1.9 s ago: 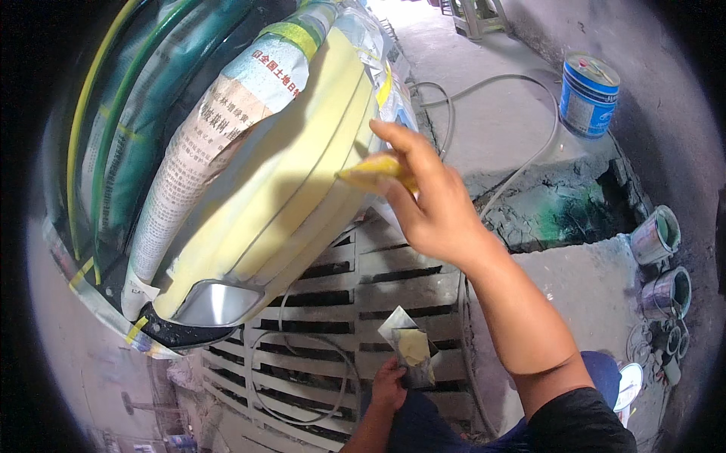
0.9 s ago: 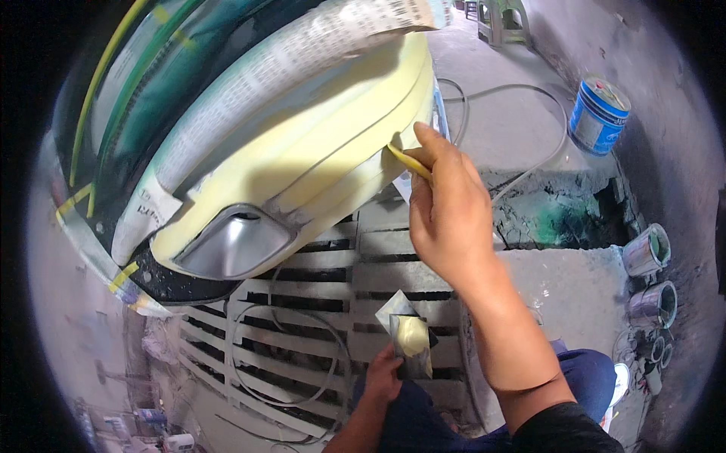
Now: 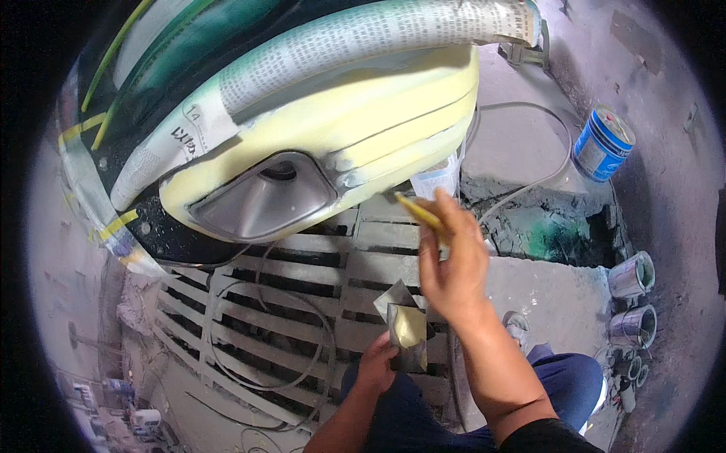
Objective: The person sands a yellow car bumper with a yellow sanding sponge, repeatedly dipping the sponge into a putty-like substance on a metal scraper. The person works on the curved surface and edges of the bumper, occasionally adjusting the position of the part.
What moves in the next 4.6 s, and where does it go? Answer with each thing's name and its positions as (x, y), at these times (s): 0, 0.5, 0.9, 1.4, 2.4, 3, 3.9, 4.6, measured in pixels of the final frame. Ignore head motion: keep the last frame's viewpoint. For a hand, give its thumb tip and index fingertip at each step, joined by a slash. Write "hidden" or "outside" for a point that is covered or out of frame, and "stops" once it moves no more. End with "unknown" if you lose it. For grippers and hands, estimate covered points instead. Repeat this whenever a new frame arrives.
yellow flexible spreader pad: (423, 215) (432, 179) (346, 224) (409, 270) (408, 277) (391, 232) (352, 221) (322, 245)
metal scrapers with putty: (405, 325) (402, 325) (399, 330) (371, 309) (358, 310) (391, 324) (390, 330) (389, 333)
left hand: (397, 351)/(401, 329) (396, 352)/(398, 329) (393, 353)/(394, 331) (370, 339)/(363, 316) (358, 342)/(351, 318) (388, 351)/(386, 330) (384, 358)/(384, 337) (382, 358)/(381, 335)
right hand: (433, 234)/(438, 190) (437, 195)/(444, 158) (362, 248)/(345, 224) (423, 280)/(409, 256) (414, 286)/(416, 252) (397, 235)/(394, 210) (375, 236)/(349, 219) (347, 255)/(323, 240)

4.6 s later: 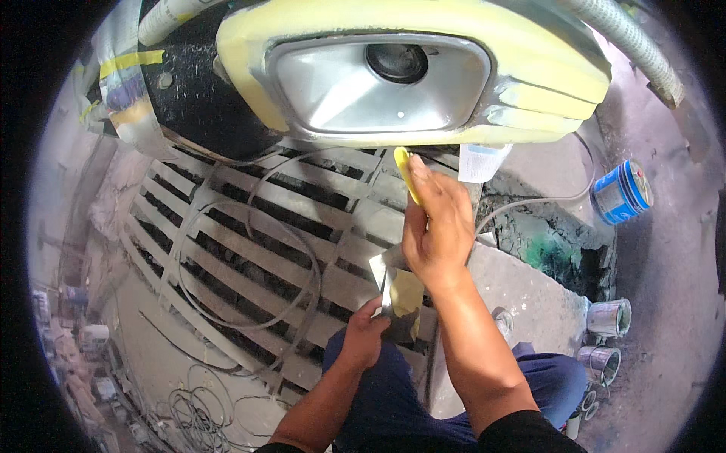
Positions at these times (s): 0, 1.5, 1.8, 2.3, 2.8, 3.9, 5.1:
yellow flexible spreader pad: (406, 173) (503, 233) (478, 259) (528, 384) (573, 449) (663, 424) hidden
metal scrapers with putty: (400, 296) (407, 280) (405, 312) (398, 407) (395, 447) hidden hidden
left hand: (387, 322)/(390, 296) (401, 302)/(399, 283) (400, 342)/(391, 326) (389, 441)/(393, 427) outside/(376, 448) unknown
right hand: (426, 195)/(420, 167) (511, 241)/(512, 212) (482, 259)/(479, 237) (533, 383)/(535, 352) (579, 450)/(591, 416) (668, 422)/(678, 392) unknown

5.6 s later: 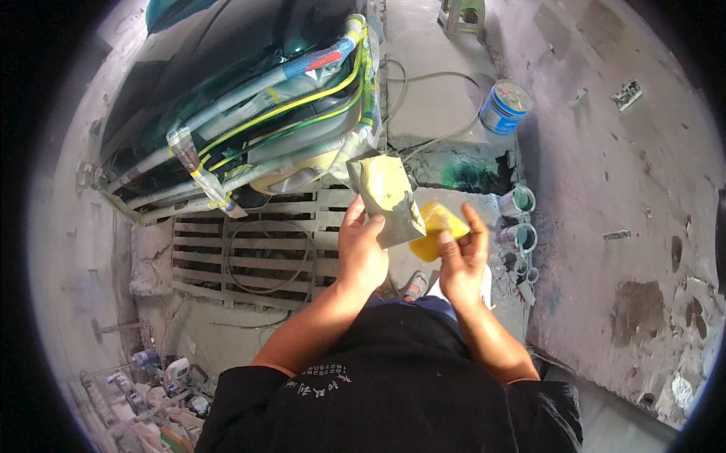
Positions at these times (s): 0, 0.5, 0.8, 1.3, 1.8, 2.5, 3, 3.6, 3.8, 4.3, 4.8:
yellow flexible spreader pad: (437, 230) (453, 213) (453, 210) (428, 245) (474, 214) (451, 227) (451, 211) (423, 232) (430, 240) (435, 229) (437, 231)
metal scrapers with putty: (385, 195) (383, 199) (381, 196) (392, 182) (398, 201) (403, 214) (402, 214) (387, 203) (383, 200) (379, 203) (362, 188)
left hand: (383, 215)/(374, 186) (383, 221)/(385, 192) (379, 219)/(377, 191) (391, 207)/(380, 179) (384, 223)/(402, 196) (385, 232)/(408, 207) (386, 235)/(407, 210) (377, 224)/(391, 202) (370, 222)/(386, 197) (363, 224)/(384, 197) (348, 208)/(360, 181)
right hand: (443, 236)/(465, 207) (463, 221)/(488, 193) (465, 219)/(491, 190) (440, 241)/(465, 214) (489, 198)/(503, 174) (465, 211)/(484, 183) (462, 210)/(495, 184) (434, 239)/(455, 218) (443, 242)/(466, 213) (441, 221)/(468, 190) (453, 220)/(475, 191)

